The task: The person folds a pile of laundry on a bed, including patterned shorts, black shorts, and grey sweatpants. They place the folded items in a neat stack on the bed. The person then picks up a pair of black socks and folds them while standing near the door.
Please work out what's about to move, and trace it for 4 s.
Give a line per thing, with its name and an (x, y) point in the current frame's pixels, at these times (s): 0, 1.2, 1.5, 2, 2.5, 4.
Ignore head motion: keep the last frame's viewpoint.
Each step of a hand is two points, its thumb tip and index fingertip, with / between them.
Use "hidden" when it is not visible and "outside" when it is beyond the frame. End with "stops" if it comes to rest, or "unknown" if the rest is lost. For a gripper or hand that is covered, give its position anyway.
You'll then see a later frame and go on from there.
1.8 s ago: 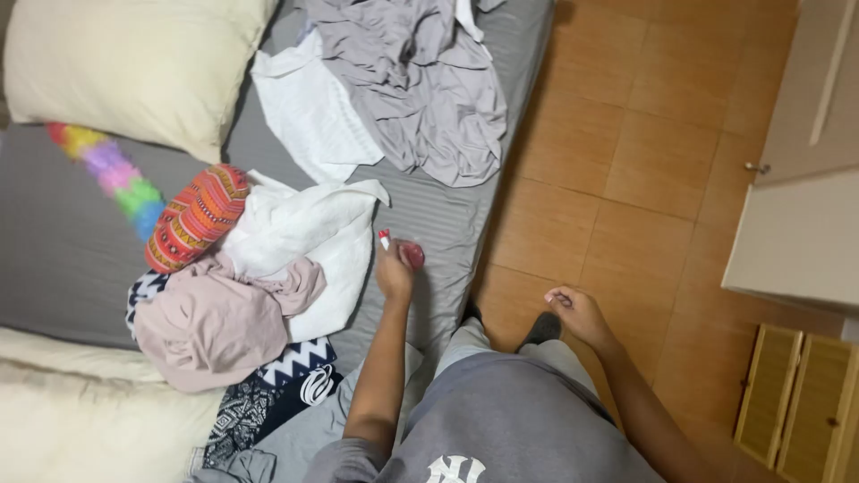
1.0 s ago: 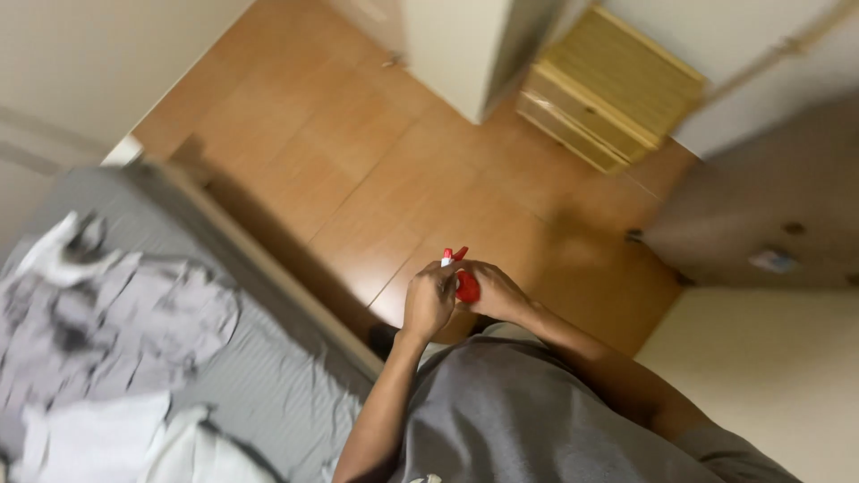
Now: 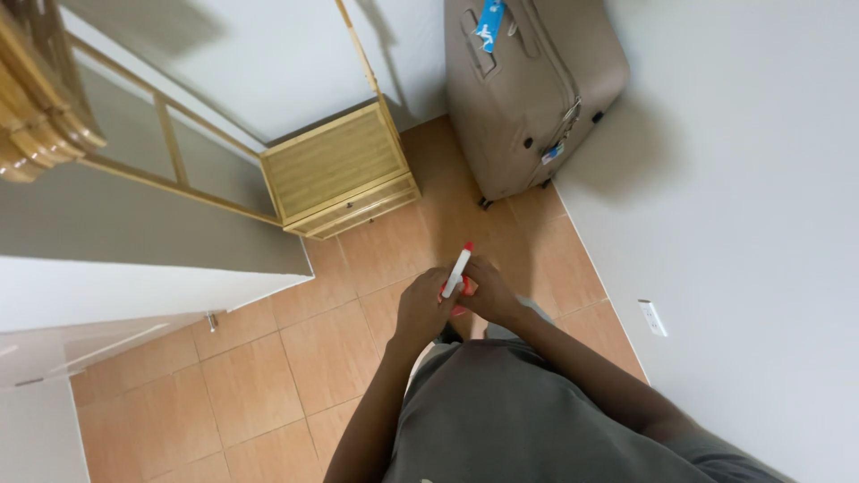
red spray bottle: (459, 282) outside (517, 6) (500, 26) (543, 30) hidden
left hand: (461, 283)/(457, 266) (471, 170)/(458, 150) (466, 209)/(449, 192) (487, 196)/(470, 181) (496, 208)/(481, 194) outside
right hand: (453, 297)/(451, 272) outside outside (493, 38)/(508, 6) (515, 133)/(546, 102) outside

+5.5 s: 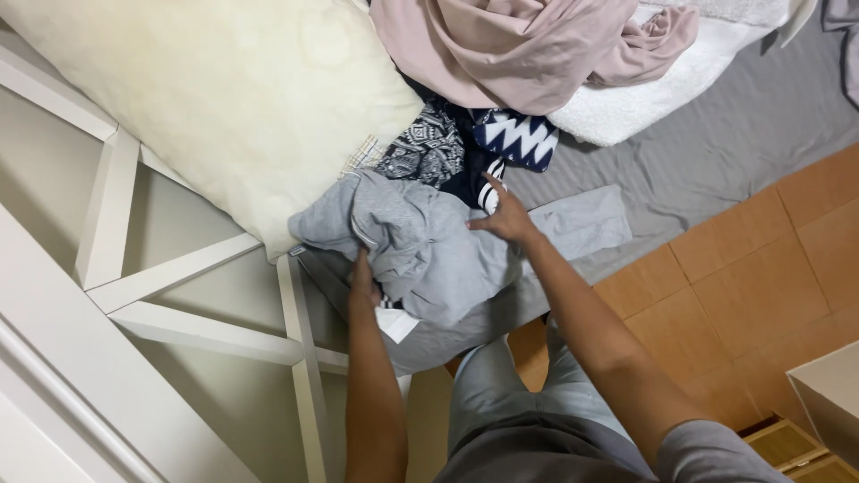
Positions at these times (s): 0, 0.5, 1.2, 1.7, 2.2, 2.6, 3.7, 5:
laundry bundle with grey sweatpants: (423, 248) (578, 296) outside (823, 132) outside (853, 130) (815, 171) (847, 155)
black and white elephant-print shorts: (423, 145) (623, 203) outside outside outside outside outside outside
black shorts with white trim: (479, 181) (648, 229) outside outside outside outside outside outside
white towel: (671, 74) (671, 74) (671, 74) (671, 74) outside outside stops
pink garment: (517, 47) (517, 47) (517, 47) (517, 47) outside outside stops
navy and white zigzag cloth: (517, 138) (517, 138) (517, 138) (517, 138) (582, 123) (666, 102) stops
left hand: (366, 245)/(371, 253) (523, 274)/(524, 272) (838, 190)/(834, 211) (690, 121)/(662, 138) (714, 19)/(704, 14) (719, 74)/(693, 57) outside (779, 187)/(731, 171)
right hand: (467, 227)/(489, 168) (617, 313)/(620, 289) outside (845, 192)/outside outside outside outside outside

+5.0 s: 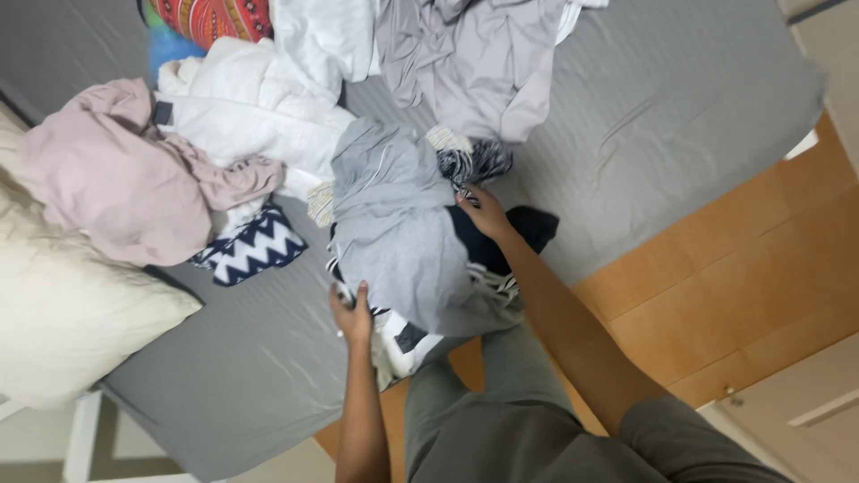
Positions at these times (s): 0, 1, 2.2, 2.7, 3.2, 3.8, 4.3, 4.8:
laundry bundle with grey sweatpants: (399, 235) (431, 314) stops
black and white elephant-print shorts: (472, 164) outside outside outside outside outside outside outside
left hand: (362, 284)/(331, 284) (509, 477)/(490, 445) outside outside outside outside (750, 426)/(755, 409) outside
right hand: (457, 197)/(465, 183) (499, 459)/(518, 441) outside outside outside outside outside outside

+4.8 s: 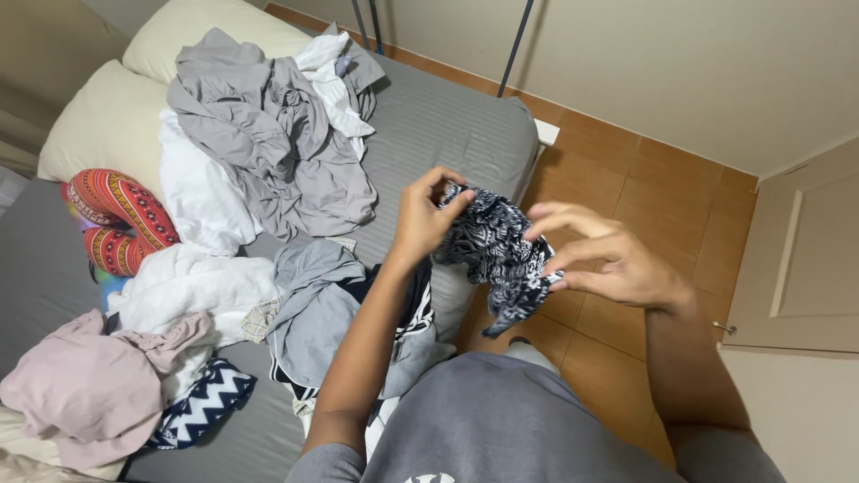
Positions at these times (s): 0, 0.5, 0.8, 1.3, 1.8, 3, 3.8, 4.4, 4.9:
black and white elephant-print shorts: (497, 252) (532, 268) (539, 250) (523, 268) (462, 253) (430, 268) (427, 255) (434, 222) (417, 116)
left hand: (470, 194)/(459, 188) (524, 225)/(528, 213) (549, 249)/(549, 216) (498, 246)/(512, 226) (440, 248)/(457, 229) (408, 254)/(427, 240) (409, 235)/(421, 209) (401, 196)/(402, 183) (399, 136)/(398, 120)
right hand: (550, 289)/(546, 274) (533, 238)/(531, 225) (537, 232)/(551, 225) (561, 262)/(560, 243) (500, 265)/(486, 251) (464, 272)/(457, 253) (441, 256)/(453, 230) (444, 194)/(441, 181) (453, 137)/(447, 118)

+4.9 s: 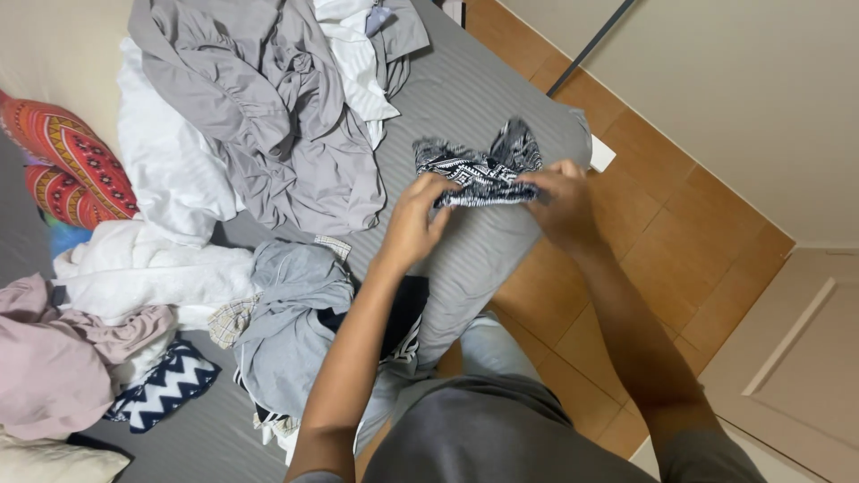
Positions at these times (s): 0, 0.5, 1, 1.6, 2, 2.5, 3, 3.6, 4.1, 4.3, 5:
black and white elephant-print shorts: (481, 172) (478, 208) (478, 211) (470, 210) (473, 199) (471, 183) (473, 185) (471, 203) (470, 180) (469, 185) (463, 190)
left hand: (452, 207)/(456, 186) (452, 267)/(457, 259) (451, 273)/(455, 264) (450, 273)/(454, 264) (455, 273)/(455, 260) (462, 217)/(455, 204) (453, 201)/(442, 198) (446, 228)/(443, 232) (423, 168)/(412, 180) (430, 168)/(412, 174) (425, 189)/(419, 193)
right hand: (519, 200)/(518, 177) (501, 277)/(494, 260) (521, 206)/(526, 194) (491, 166)/(504, 157) (482, 252)/(482, 227) (497, 222)/(499, 211) (495, 198)/(505, 181) (500, 228)/(505, 228) (519, 167)/(528, 172) (511, 168)/(520, 167) (496, 167)/(504, 172)

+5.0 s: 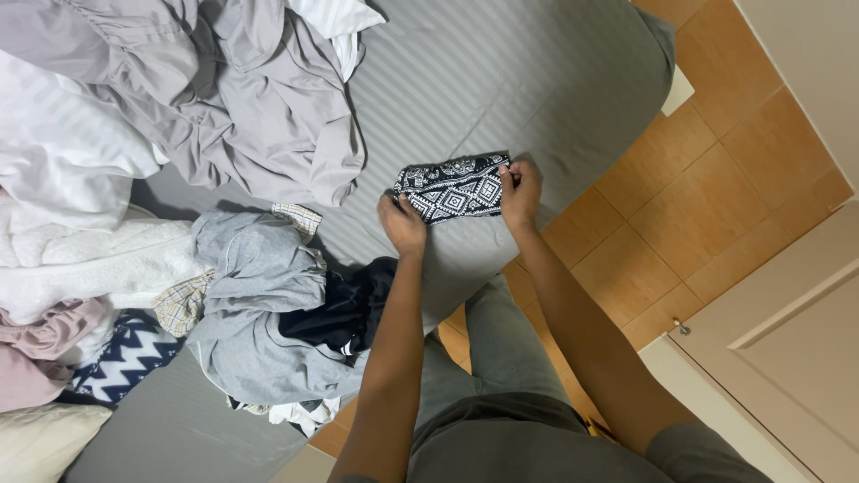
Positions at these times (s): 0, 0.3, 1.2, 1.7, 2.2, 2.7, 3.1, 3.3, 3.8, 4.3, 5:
black and white elephant-print shorts: (454, 188) (454, 192) (479, 107) (469, 101) (439, 135) stops
black shorts with white trim: (341, 311) (341, 311) (341, 311) (341, 311) (341, 311) (341, 311) (334, 311) (354, 290) (338, 326) outside outside
left hand: (404, 194)/(395, 196) (418, 182)/(409, 192) (418, 162)/(397, 154) (434, 191)/(416, 182) (380, 271)/(368, 262) (292, 389)/(288, 376) (266, 414)/(267, 403) (261, 423)/(262, 411) (283, 453)/(284, 438) outside outside
right hand: (499, 167)/(508, 171) (475, 177)/(489, 175) (531, 149)/(556, 135) (510, 111)/(537, 69) (445, 280)/(443, 248) (317, 359)/(310, 330) (322, 345)/(324, 330) (365, 321)/(386, 306) (339, 332)/(339, 331) outside outside

